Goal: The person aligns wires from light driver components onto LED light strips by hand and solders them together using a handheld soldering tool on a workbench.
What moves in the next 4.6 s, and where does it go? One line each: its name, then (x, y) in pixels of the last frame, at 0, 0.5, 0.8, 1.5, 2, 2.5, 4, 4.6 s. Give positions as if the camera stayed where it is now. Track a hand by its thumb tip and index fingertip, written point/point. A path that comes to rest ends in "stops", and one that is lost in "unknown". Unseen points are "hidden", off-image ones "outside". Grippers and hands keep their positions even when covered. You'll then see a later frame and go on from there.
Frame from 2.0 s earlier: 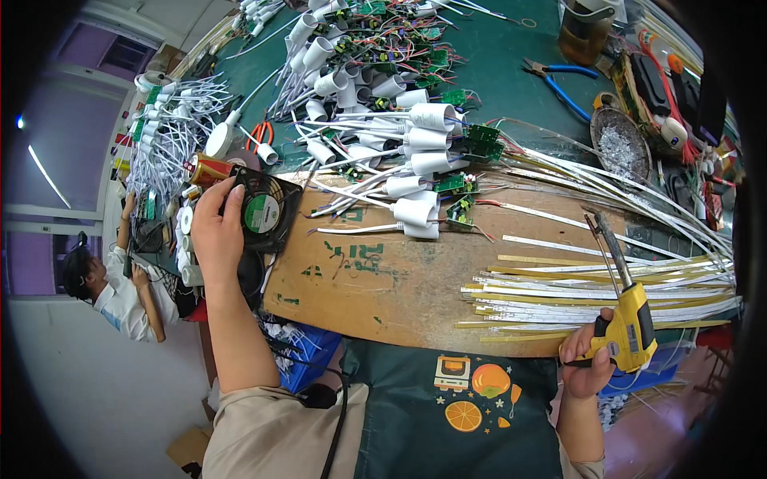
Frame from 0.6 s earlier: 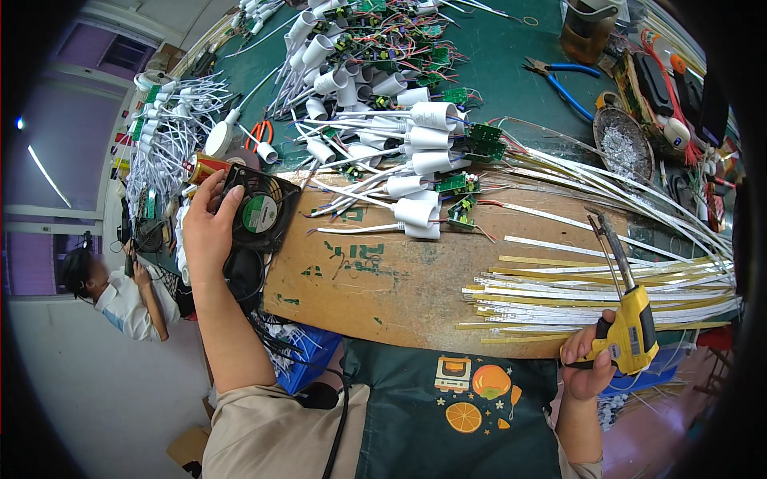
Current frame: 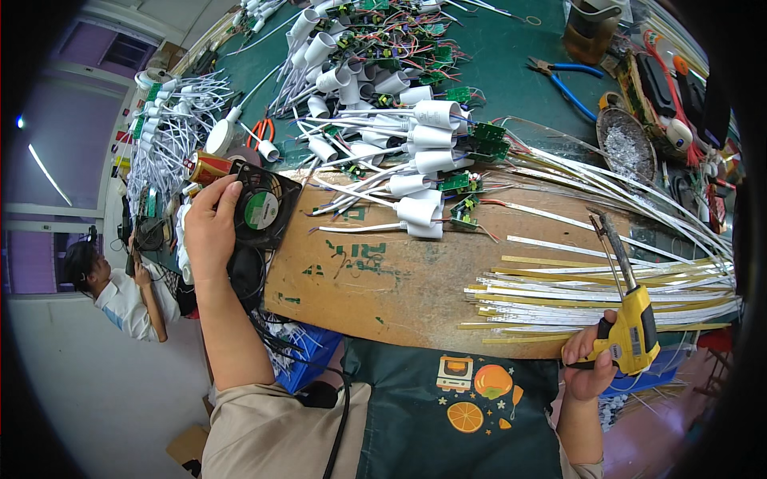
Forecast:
yellow soldering gun: (633, 322) (632, 321) (632, 324) (629, 323) (595, 329) (579, 328) (586, 325) (584, 325)
light driver with white socket and wires: (419, 211) (419, 211) (419, 211) (403, 210) (408, 218) stops
left hand: (234, 185)/(231, 178) (236, 187)/(223, 170) (232, 180)/(214, 164) (477, 248)/(489, 235) (485, 247)/(498, 238) stops
right hand: (607, 353)/(607, 307) (607, 352)/(606, 308) (606, 353)/(605, 308) (602, 354)/(602, 309) (566, 374)/(571, 323) (553, 373)/(557, 330) (565, 364)/(563, 323) (564, 362)/(564, 323)

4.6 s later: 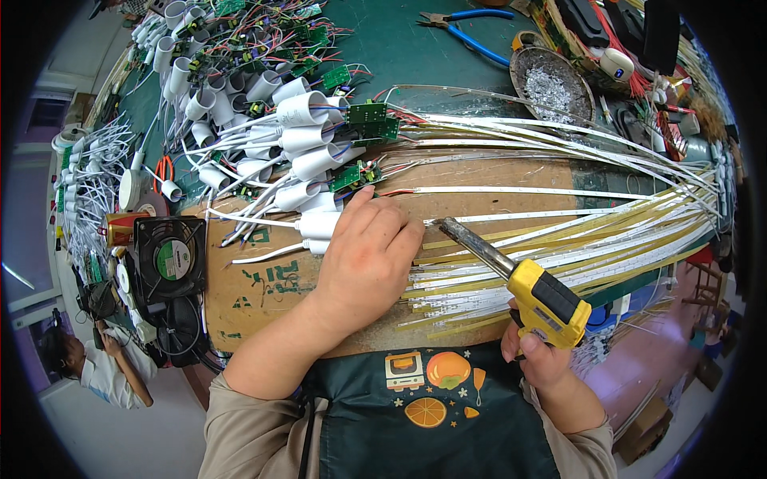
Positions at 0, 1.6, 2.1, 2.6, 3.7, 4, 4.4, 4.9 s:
yellow soldering gun: (539, 295) (539, 293) (535, 294) (562, 290) (577, 295) stops
white LED strip: (526, 214) (526, 214) (526, 214) (526, 214) (529, 212) (534, 196) stops
left hand: (404, 239)/(420, 225) (405, 238)/(419, 227) (407, 240)/(416, 226) (405, 240)/(417, 226) (403, 234)/(413, 221) (409, 208)/(418, 194) (436, 262)/(433, 254) (434, 250)/(431, 244)
right hand: (523, 341)/(517, 295) (523, 342)/(514, 299) (519, 341)/(513, 299) (538, 339)/(530, 287) (547, 341)/(539, 282) stops

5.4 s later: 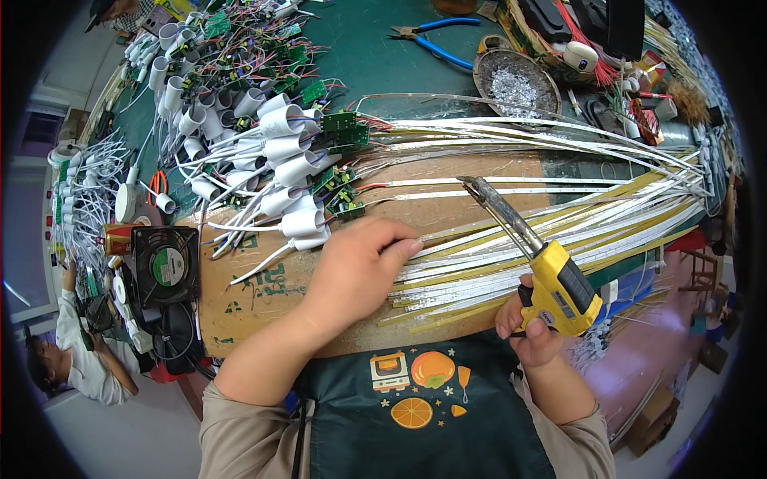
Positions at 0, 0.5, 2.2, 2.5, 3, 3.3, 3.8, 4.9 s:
yellow soldering gun: (558, 279) (559, 279) (556, 280) (559, 280) (561, 276) (560, 277) (554, 276) (501, 291)
light driver with white socket and wires: hidden hidden (306, 271) (302, 264) (294, 262) stops
white LED strip: (518, 224) (511, 215) (492, 220) stops
left hand: (413, 247)/(408, 236) (399, 240)/(404, 228) (369, 281)/(375, 269) (381, 250)/(382, 243) (373, 242)/(371, 236) (368, 249)/(366, 242) (371, 246)/(368, 239) (372, 244)/(368, 240)
right hand: (532, 324)/(521, 271) (533, 325)/(522, 272) (533, 329)/(521, 275) (533, 325)/(523, 271) (533, 324)/(522, 272) (532, 326)/(521, 271) (529, 325)/(520, 273) (486, 343)/(482, 297)

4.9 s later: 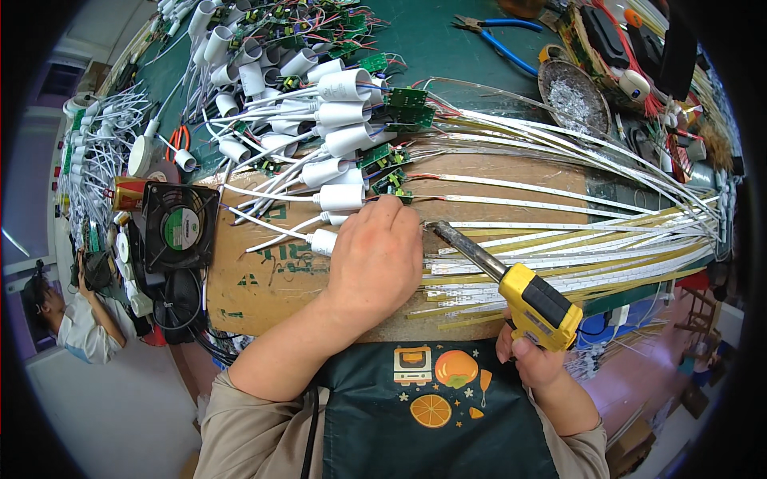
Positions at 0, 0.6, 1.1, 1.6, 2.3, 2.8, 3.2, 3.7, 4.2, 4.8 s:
yellow soldering gun: (532, 298) (546, 293) (548, 297) (540, 298) (538, 298) (539, 298) (539, 298) (533, 295) (545, 296) (551, 302)
right hand: (512, 348)/(511, 301) (529, 342)/(519, 296) (529, 345)/(521, 299) (525, 347)/(515, 299) (522, 345)/(515, 301) (522, 345)/(518, 298) (523, 344)/(516, 299) (517, 342)/(509, 305) (526, 343)/(516, 299) (533, 347)/(523, 301)

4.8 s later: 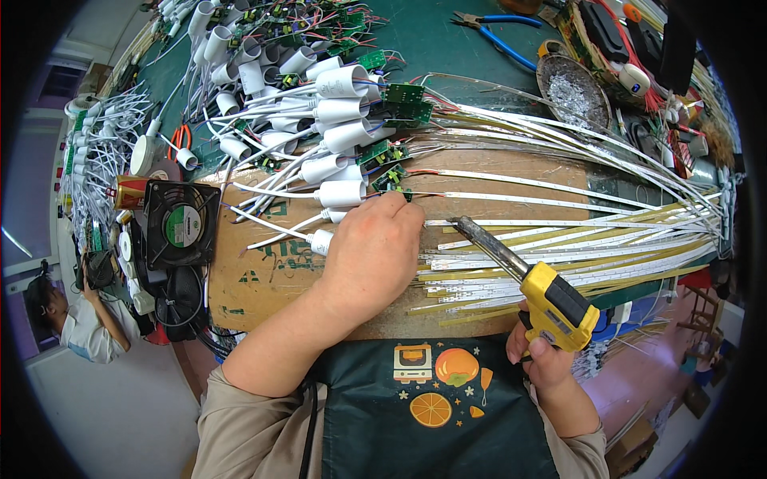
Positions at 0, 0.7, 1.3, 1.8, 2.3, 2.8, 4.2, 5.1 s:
yellow soldering gun: (552, 298) (549, 299) (547, 297) (546, 296) (544, 295) (543, 296) (534, 296) (594, 288)
left hand: (412, 225)/(413, 223) (412, 225)/(412, 224) (405, 229)/(417, 208) (416, 225)/(424, 201) (415, 222)/(422, 198) (415, 228)/(430, 211) unknown
right hand: (534, 344)/(525, 298) (532, 344)/(522, 300) (529, 341)/(521, 299) (529, 340)/(521, 298) (528, 341)/(522, 299) (528, 341)/(523, 298) (517, 343)/(511, 302) (566, 330)/(558, 277)

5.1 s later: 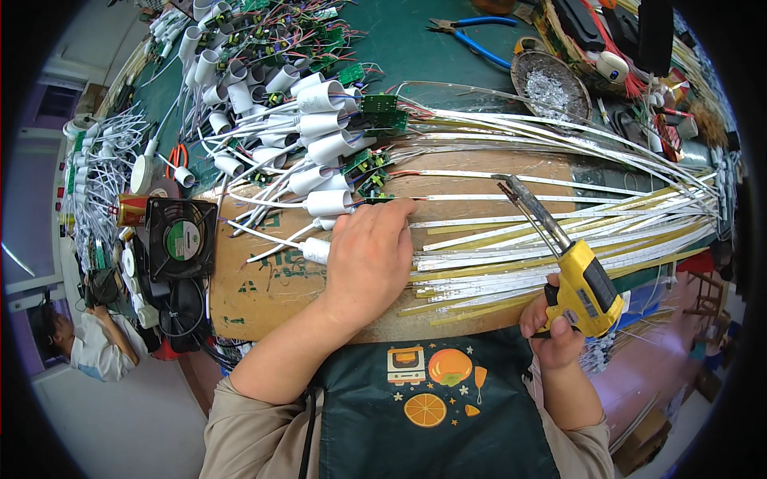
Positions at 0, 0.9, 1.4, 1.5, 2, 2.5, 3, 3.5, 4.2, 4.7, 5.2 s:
yellow soldering gun: (585, 279) (586, 278) (598, 275) (606, 272) (606, 276) (603, 274) (602, 275) (602, 272) (602, 270) (602, 271) hidden
light driver with white socket and wires: (318, 250) (316, 250) (311, 247) (311, 244) (326, 203) stops
white LED strip: (519, 218) (519, 218) (519, 218) (516, 204) (530, 198) stops
white LED strip: hidden hidden hidden hidden hidden hidden hidden hidden (551, 223) (535, 211) (531, 208)
left hand: (402, 230)/(410, 207) (402, 249)/(408, 217) (343, 260)/(352, 238) (341, 254)/(352, 235) (406, 217)/(419, 198) (429, 231)/(428, 223) (442, 246)/(440, 241) (447, 255)/(438, 246) (442, 264)/(443, 254) (433, 229)/(433, 224) (428, 240)/(435, 231)
right hand: (557, 323)/(549, 271) (557, 322)/(547, 270) (572, 317)/(560, 266) (577, 313)/(566, 263) (578, 314)/(571, 263) (574, 314)/(565, 261) stops

